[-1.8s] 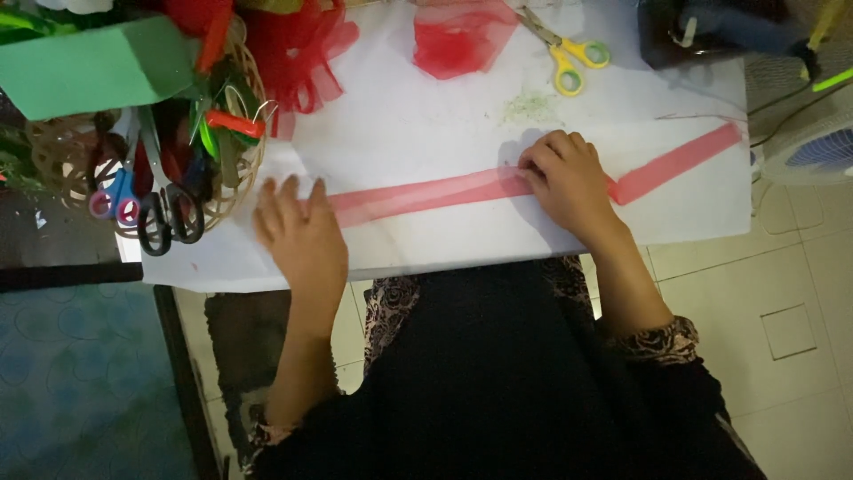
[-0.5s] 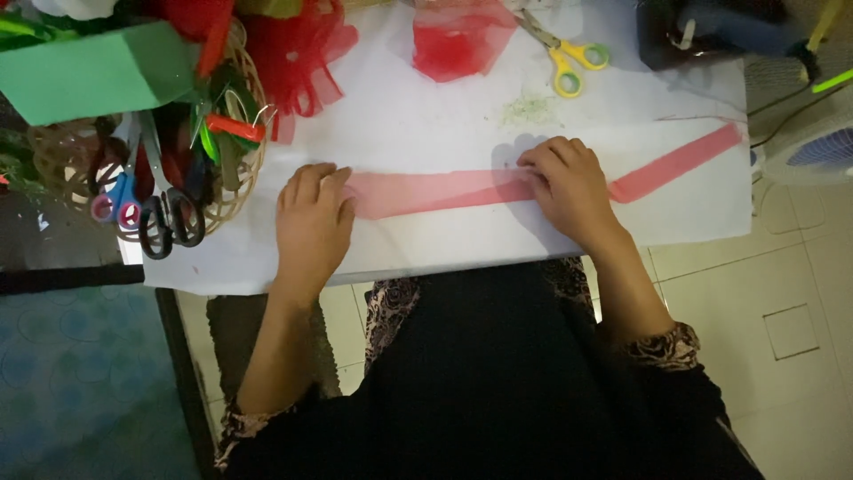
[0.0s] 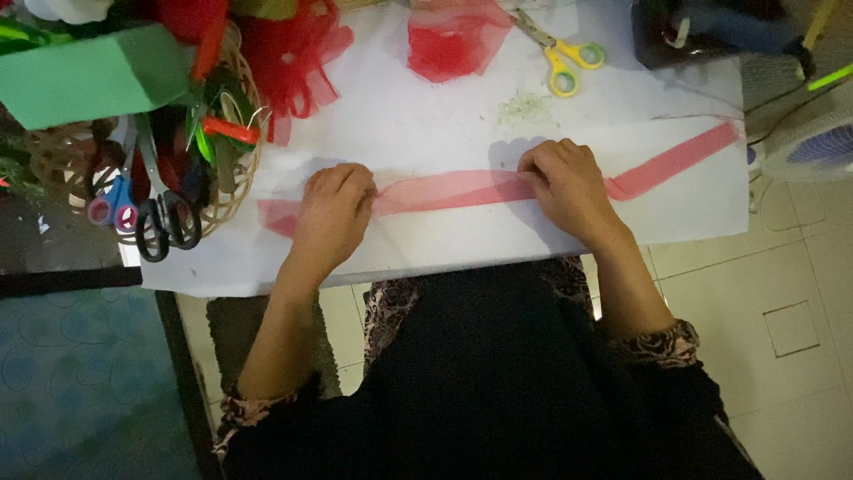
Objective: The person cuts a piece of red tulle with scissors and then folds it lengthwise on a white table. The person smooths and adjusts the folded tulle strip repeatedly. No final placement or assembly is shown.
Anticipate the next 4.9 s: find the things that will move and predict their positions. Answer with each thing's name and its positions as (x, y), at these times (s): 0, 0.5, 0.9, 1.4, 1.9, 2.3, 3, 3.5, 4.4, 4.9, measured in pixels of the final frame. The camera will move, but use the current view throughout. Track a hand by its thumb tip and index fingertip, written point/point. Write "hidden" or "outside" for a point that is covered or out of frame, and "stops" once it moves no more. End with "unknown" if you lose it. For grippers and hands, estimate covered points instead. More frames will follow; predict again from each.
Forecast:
long red tulle strip: (501, 187) (503, 194) (502, 203) (502, 202) (499, 197) (498, 167) (504, 152) (496, 153) (497, 145) (495, 164)
left hand: (370, 199)/(370, 193) (379, 225)/(389, 227) (372, 220)/(376, 222) (377, 238)/(382, 223) (336, 216)/(325, 185) (309, 177)/(298, 177) (350, 169)/(333, 150) (446, 157)/(441, 148) (463, 162)/(468, 148) (459, 185)/(466, 176)
right hand: (527, 171)/(524, 168) (526, 199)/(525, 177) (536, 190)/(534, 182) (552, 195)/(551, 176) (592, 168)/(600, 166) (623, 139)/(629, 141) (625, 122)/(627, 110) (526, 142)/(527, 135) (516, 132)/(505, 126) (518, 156)/(511, 150)

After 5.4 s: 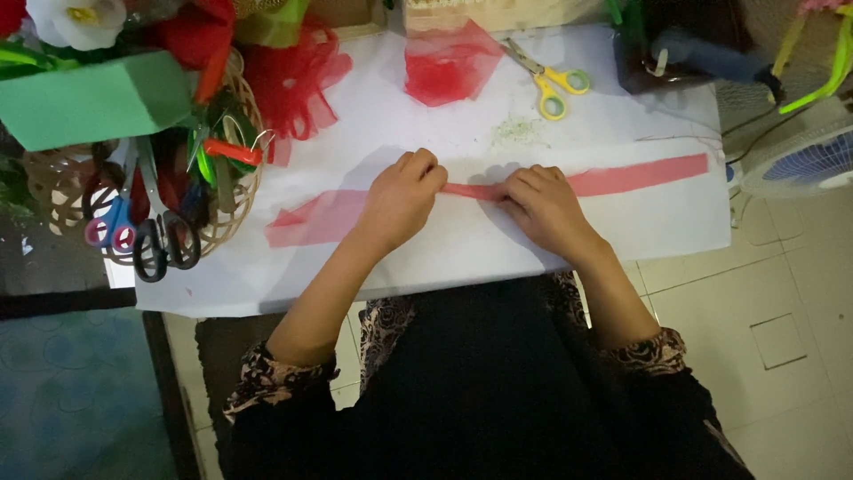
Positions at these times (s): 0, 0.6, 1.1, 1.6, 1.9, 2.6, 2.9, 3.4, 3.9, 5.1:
long red tulle strip: (485, 192) (486, 195) (488, 195) (489, 201) (487, 190) (481, 223) (483, 225) (483, 212) (480, 197) (477, 195)
left hand: (429, 189)/(435, 189) (403, 223)/(407, 204) (477, 222)/(474, 197) (472, 201)/(472, 196) (464, 189)/(463, 192) (464, 234)/(467, 223) (471, 230)/(473, 228) (467, 210)/(467, 209) (439, 204)/(451, 191) (456, 249)/(432, 223)
right hand: (502, 202)/(501, 199) (507, 196)/(507, 191) (504, 195)/(507, 191) (505, 193)/(501, 185) (582, 166)/(576, 156) (604, 179)/(615, 174) (622, 170)/(627, 164) (637, 167)/(632, 159) (642, 159)/(640, 151) (626, 160)/(629, 152)

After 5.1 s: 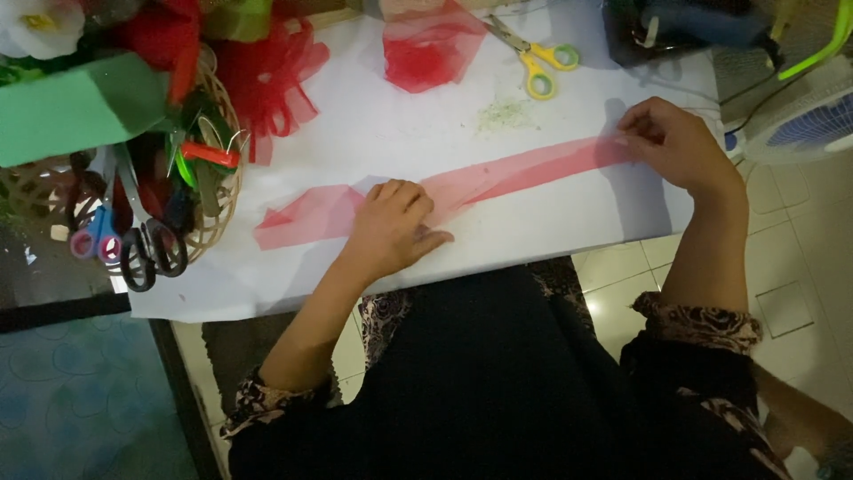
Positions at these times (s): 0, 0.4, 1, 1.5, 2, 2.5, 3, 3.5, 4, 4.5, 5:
long red tulle strip: (467, 184) (467, 184) (467, 184) (468, 181) (474, 179) (473, 181) (478, 177) (496, 176) stops
left hand: (448, 240)/(422, 215) (440, 204)/(440, 201) (445, 192)/(432, 201) (444, 183)/(436, 183) (450, 186)/(440, 184) (375, 192)/(375, 173) (337, 213)/(334, 188) (387, 224)/(380, 217) (387, 231)/(377, 216) (374, 206)/(367, 207) (371, 225)/(368, 220)
right hand: (619, 138)/(622, 129) (618, 139)/(621, 131) (634, 131)/(633, 124) (637, 135)/(636, 131) (523, 165)/(521, 147) (510, 167)/(517, 163) (560, 163)/(562, 158) (562, 160)/(565, 155) (562, 160)/(564, 156) (563, 161)/(564, 157) (570, 158)/(568, 145)

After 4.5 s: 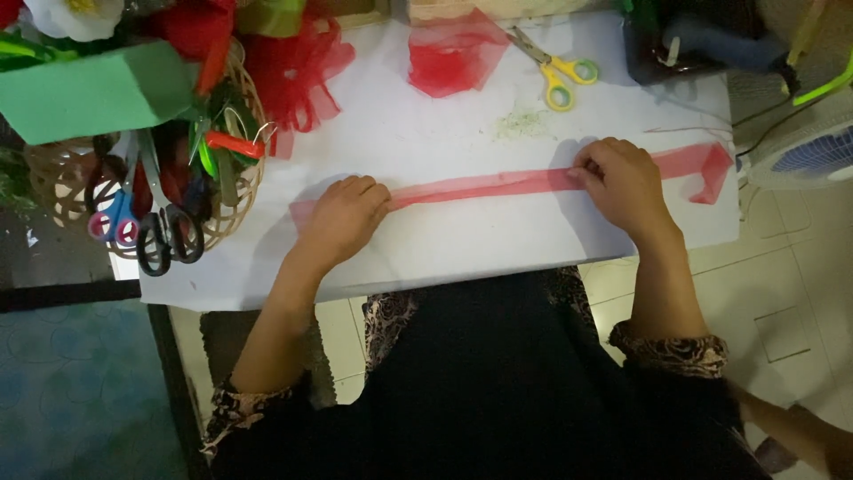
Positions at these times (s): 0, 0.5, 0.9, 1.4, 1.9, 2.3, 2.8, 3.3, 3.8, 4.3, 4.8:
left hand: (389, 204)/(381, 205) (384, 223)/(382, 218) (385, 218)/(384, 212) (362, 221)/(361, 218) (354, 231)/(354, 214) (337, 220)/(334, 212) (335, 223)/(330, 210) (331, 216)/(332, 212) (316, 206)/(322, 203) (314, 211)/(318, 205) (300, 204)/(298, 197)
right hand: (578, 170)/(578, 167) (584, 169)/(582, 156) (532, 184)/(529, 174) (526, 179)/(528, 175) (522, 180)/(525, 178) (525, 176)/(528, 174) (520, 177)/(525, 170) (523, 180)/(522, 170) (460, 197)/(458, 184) (456, 201)/(461, 192) (457, 191)/(461, 185)

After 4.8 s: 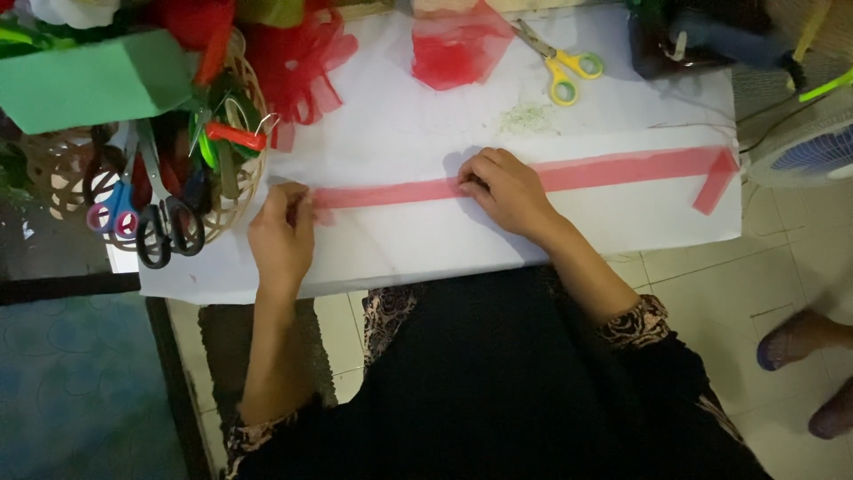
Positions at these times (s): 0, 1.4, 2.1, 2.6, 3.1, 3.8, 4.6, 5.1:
long red tulle strip: (520, 180) (513, 182) (517, 183) (515, 180) (515, 183) (512, 172) (516, 169) (520, 156)
left hand: (304, 200)/(301, 193) (360, 228)/(355, 211) (382, 228)/(364, 204) (477, 209)/(479, 188) (478, 178)/(478, 178) (508, 228)/(505, 208) (396, 160)/(413, 136) (362, 159)/(370, 129)
right hand: (462, 187)/(465, 181) (493, 170)/(486, 159) (544, 178)/(544, 163) (533, 182)/(534, 177) (520, 193)/(528, 170) (531, 171)/(533, 169) (535, 167)/(538, 167) (547, 156)/(545, 160)

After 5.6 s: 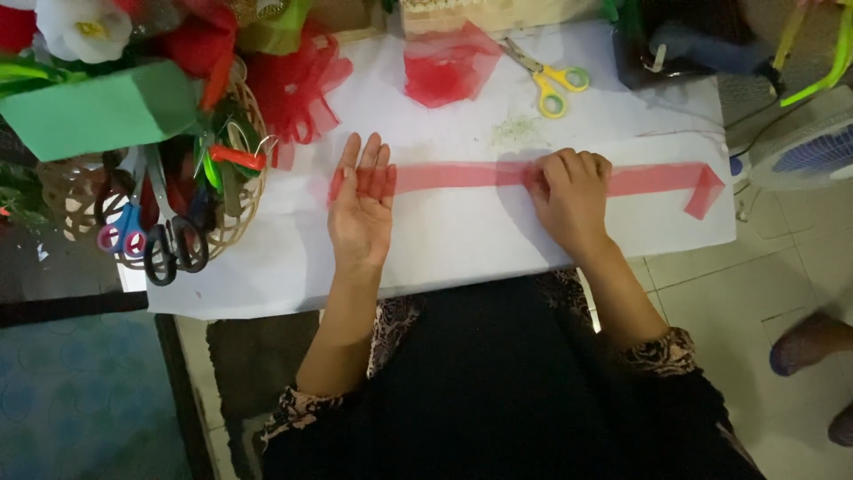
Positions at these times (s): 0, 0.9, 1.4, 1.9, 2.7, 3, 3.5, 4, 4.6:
long red tulle strip: (512, 173) (505, 202) (504, 197) (505, 194) (503, 220) (499, 220) (486, 202) (482, 204) (476, 203)
left hand: (347, 168)/(354, 139) (429, 163)/(445, 131) (425, 161)/(441, 131) (330, 159)/(351, 133) (328, 224)/(296, 195) (400, 214)/(391, 195) (370, 226)/(364, 208) (419, 222)/(412, 213) (413, 226)/(418, 201)
right hand: (533, 180)/(541, 171) (463, 192)/(465, 188) (479, 185)/(484, 178) (506, 163)/(502, 146) (635, 192)/(626, 174) (625, 195)/(624, 192) (611, 182)/(606, 169) (517, 201)/(513, 186) (509, 202)/(503, 188)

